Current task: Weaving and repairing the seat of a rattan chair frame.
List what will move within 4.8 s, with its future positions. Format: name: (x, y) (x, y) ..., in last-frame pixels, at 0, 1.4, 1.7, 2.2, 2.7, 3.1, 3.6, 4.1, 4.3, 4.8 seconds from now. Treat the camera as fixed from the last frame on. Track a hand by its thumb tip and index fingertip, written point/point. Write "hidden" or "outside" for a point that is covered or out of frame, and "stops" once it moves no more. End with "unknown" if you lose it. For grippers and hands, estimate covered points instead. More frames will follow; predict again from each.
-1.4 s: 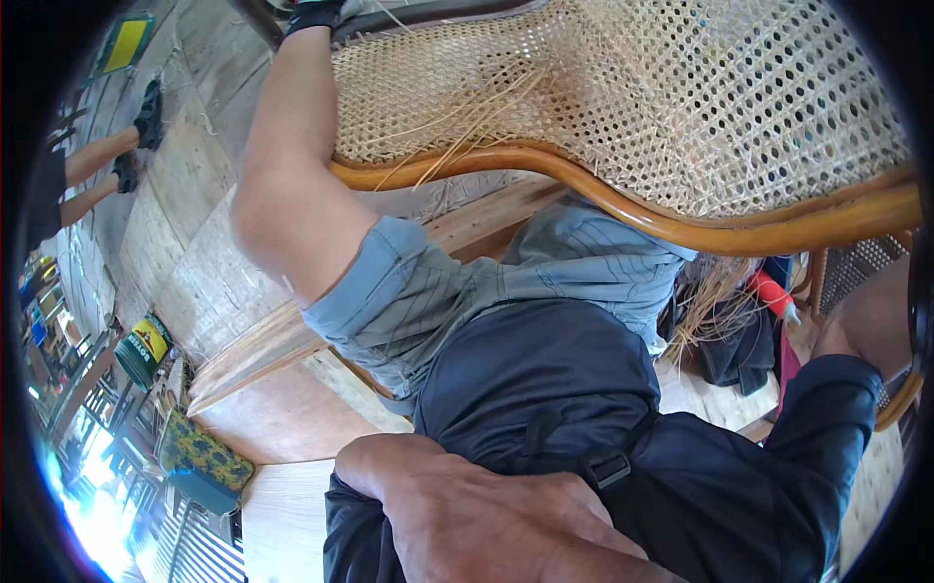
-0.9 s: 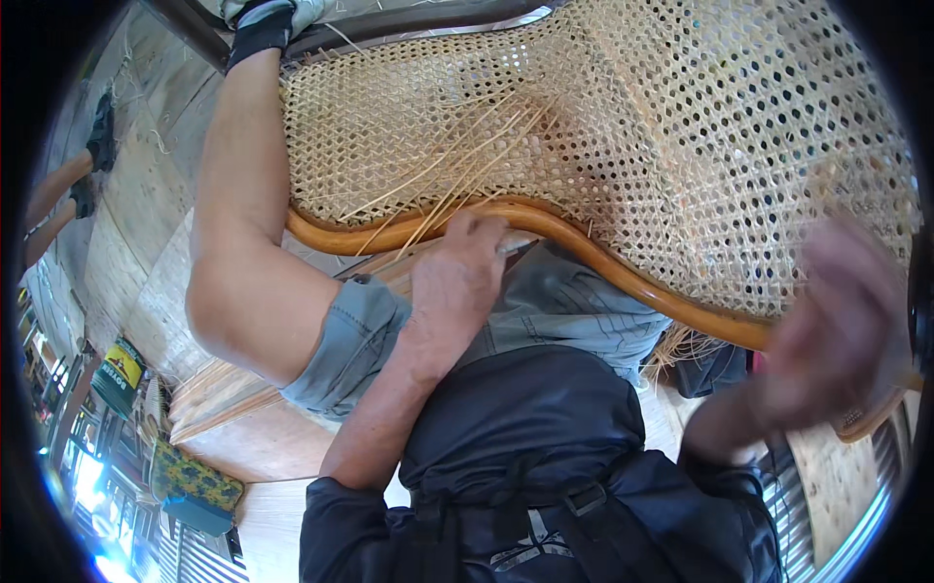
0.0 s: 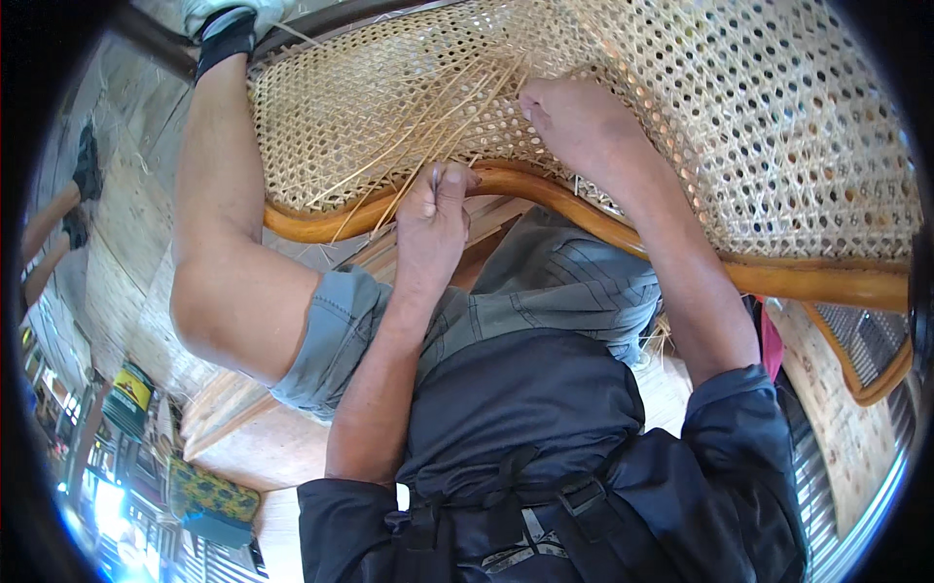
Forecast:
small silver metal blade tool: hidden hidden (530, 182) (516, 156) (507, 178) (506, 177) (506, 167) stops
left hand: (456, 169)/(470, 184) (485, 241)/(494, 207) (467, 223)/(454, 191) (463, 193)/(469, 174) (459, 163)/(454, 153) (453, 158)/(450, 150) (456, 156)/(452, 148) unknown
right hand: (531, 106)/(536, 107) (485, 264)/(459, 274) (537, 206)/(526, 224) (530, 168)/(540, 182) (520, 185)/(537, 199) (519, 185)/(534, 199) (520, 172)/(537, 190) (519, 161)/(537, 181) (518, 160)/(537, 180) (514, 167)/(536, 182)

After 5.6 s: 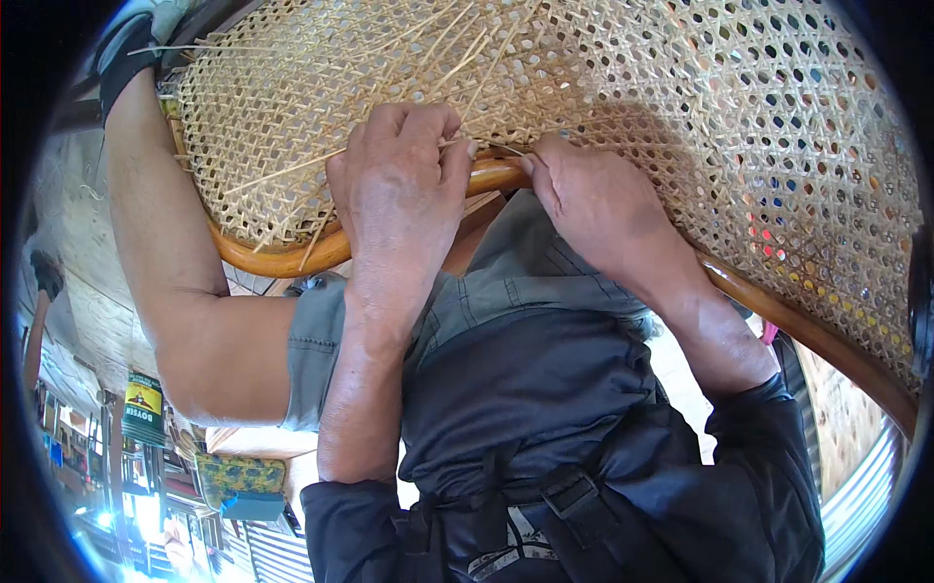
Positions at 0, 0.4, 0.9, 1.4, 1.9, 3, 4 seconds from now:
left hand: (458, 143)/(449, 127) (466, 147)/(447, 130) (461, 135)/(445, 123) (464, 135)/(448, 117) (458, 132)/(446, 114) (496, 148)/(518, 149) (501, 140)/(523, 144)

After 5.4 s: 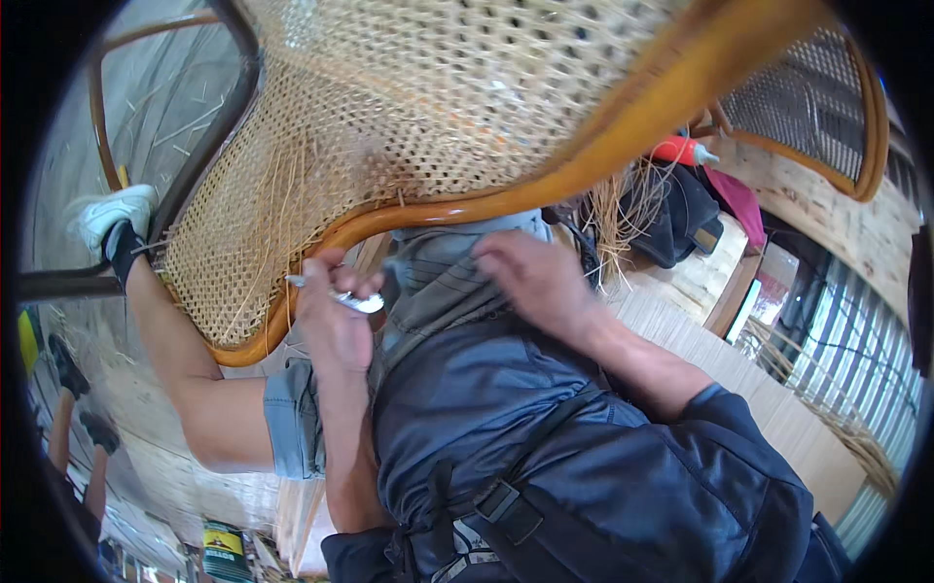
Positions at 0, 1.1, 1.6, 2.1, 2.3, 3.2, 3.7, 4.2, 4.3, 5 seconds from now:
small silver metal blade tool: (333, 293) hidden hidden hidden hidden (267, 221) (293, 249) (290, 268) (290, 275) (318, 237)
long thin metal pick: hidden hidden (792, 260) (368, 189) (367, 185) hidden hidden (576, 233) hidden hidden
black loop-handled scissors: (587, 259) (587, 259) (587, 259) (587, 259) (587, 259) (587, 259) (587, 259) (587, 259) (587, 259) (629, 273)
left hand: (311, 264)/(348, 255) (285, 281)/(282, 276) (287, 271)/(280, 265) (317, 250)/(291, 239) (310, 231)/(296, 220) (285, 221)/(291, 214) (308, 254)/(306, 242) (301, 260)/(298, 247) (299, 266)/(298, 254) (313, 256)/(318, 229)
right hand: (486, 260)/(483, 240) (605, 220)/(609, 218) (753, 255)/(746, 239) (394, 166)/(408, 161) (395, 164)/(404, 157) (300, 207)/(302, 203) (536, 258)/(544, 245) (591, 247)/(593, 241) (580, 261)/(580, 254) (638, 267)/(622, 259)

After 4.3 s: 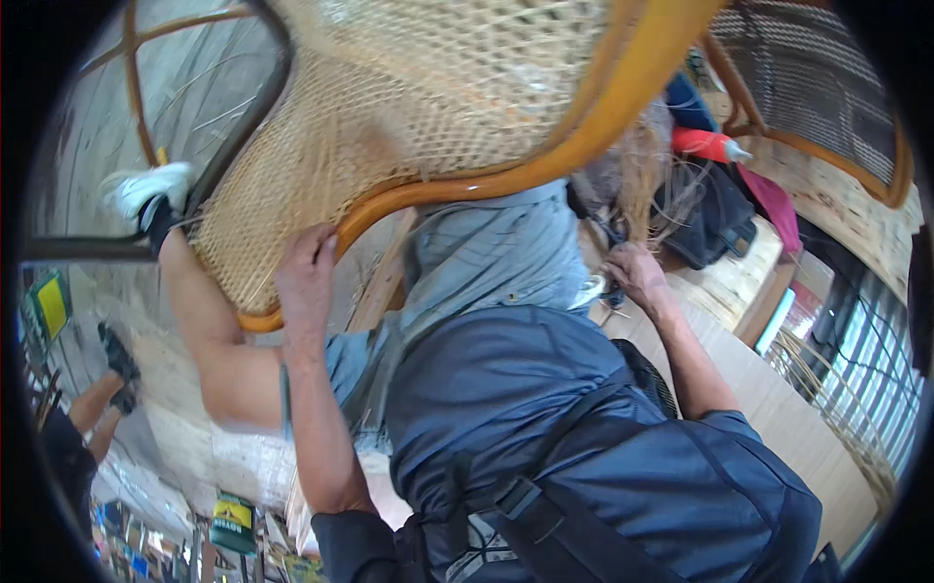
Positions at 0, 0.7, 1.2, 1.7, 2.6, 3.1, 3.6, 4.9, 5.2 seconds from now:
small silver metal blade tool: (320, 249) (349, 215) (354, 230) (339, 235) hidden hidden (304, 244) (347, 210) (347, 214)
black loop-handled scissors: (611, 286) (649, 270) (514, 280) (442, 242) (526, 254) hidden hidden hidden hidden
left hand: (329, 241)/(329, 230) (343, 232)/(349, 207) (345, 244)/(349, 224) (337, 244)/(338, 227) (342, 268)/(341, 269) (368, 257)/(365, 268) (305, 251)/(307, 252) (340, 218)/(335, 219) (336, 225)/(329, 225)
right hand: (611, 259)/(610, 252) (664, 264)/(649, 256) (475, 260)/(504, 275) (364, 230)/(424, 246) (512, 271)/(533, 257) (600, 237)/(594, 221) (367, 201)/(351, 196) (362, 198)/(359, 188) (360, 189)/(359, 179)

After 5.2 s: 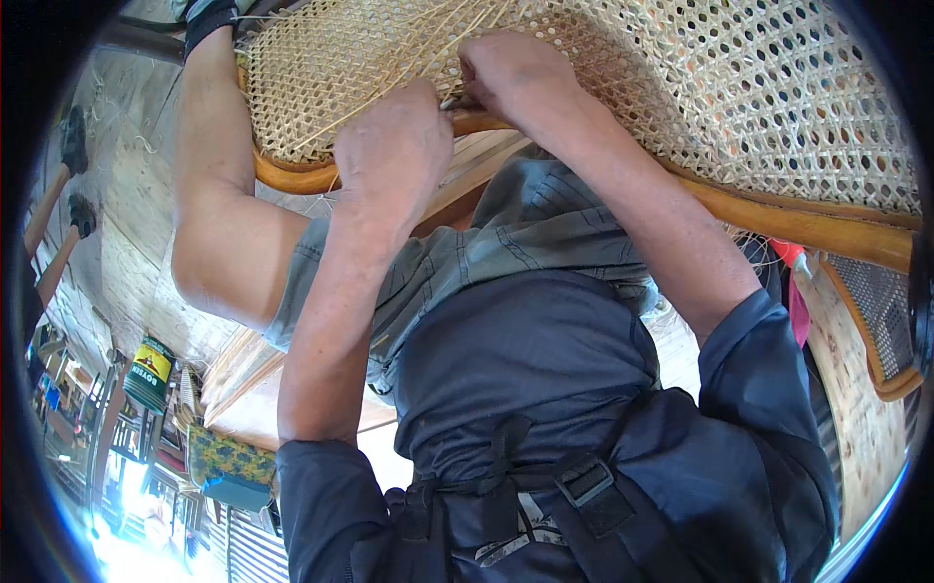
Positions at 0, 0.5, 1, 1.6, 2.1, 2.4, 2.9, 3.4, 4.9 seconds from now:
small silver metal blade tool: (451, 103) (459, 69) (463, 67) (471, 66) (461, 57) (458, 72) hidden hidden (436, 84)
thin glue applicator stick: hidden hidden hidden hidden hidden hidden (731, 131) (717, 118) (484, 98)
left hand: (434, 109)/(420, 105) (448, 94)/(446, 79) (448, 93)/(447, 81) (456, 88)/(453, 75) (455, 79)/(448, 71) (471, 90)/(447, 89) (435, 85)/(412, 96) (400, 102)/(377, 120) (443, 95)/(443, 83)
right hand: (473, 84)/(478, 73) (485, 75)/(480, 68) (492, 76)/(485, 68) (496, 78)/(496, 69) (494, 73)/(492, 64) (546, 155)/(544, 151) (777, 160)/(770, 153) (709, 129)/(712, 128) (516, 108)/(520, 107)

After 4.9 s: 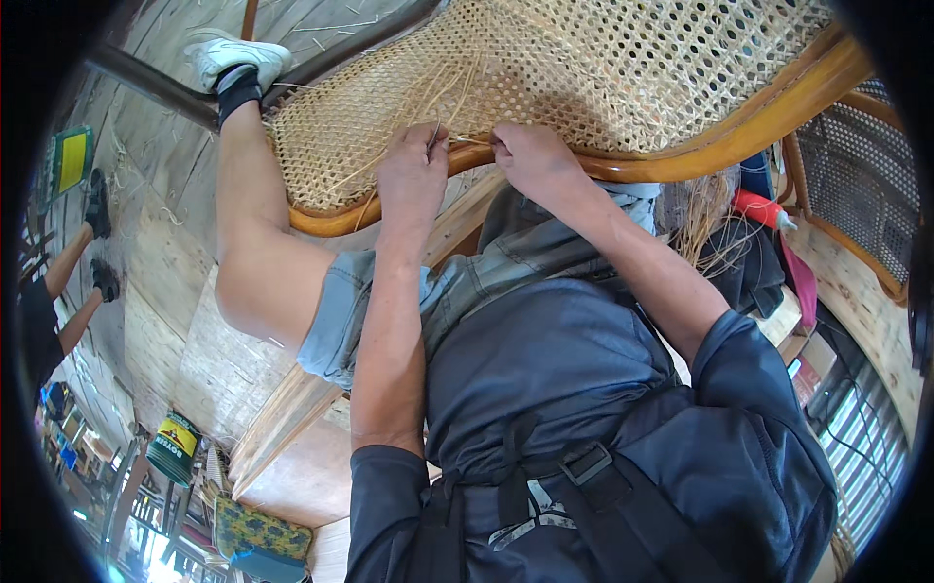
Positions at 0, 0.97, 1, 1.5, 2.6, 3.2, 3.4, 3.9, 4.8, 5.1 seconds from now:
small silver metal blade tool: (433, 137) (437, 143) (436, 144) (442, 143) (445, 141) (360, 145) (353, 171) (469, 232) (479, 219) (477, 221)
thin glue applicator stick: (471, 140) (469, 140) (468, 141) (470, 136) (473, 132) (651, 135) (689, 142) hidden hidden hidden
left hand: (440, 145)/(439, 136) (438, 144)/(440, 133) (438, 145)/(440, 134) (436, 153)/(441, 134) (435, 154)/(442, 133) (385, 153)/(393, 142) (378, 172)/(386, 164) (466, 240)/(470, 236) (468, 234)/(470, 229) (466, 237)/(470, 227)
right hand: (498, 148)/(502, 147) (490, 144)/(494, 144) (489, 145)/(494, 144) (490, 134)/(494, 133) (483, 120)/(495, 119) (776, 192)/(764, 189) (697, 151)/(698, 148) (480, 134)/(481, 142) (466, 134)/(468, 126) (464, 128)/(468, 122)

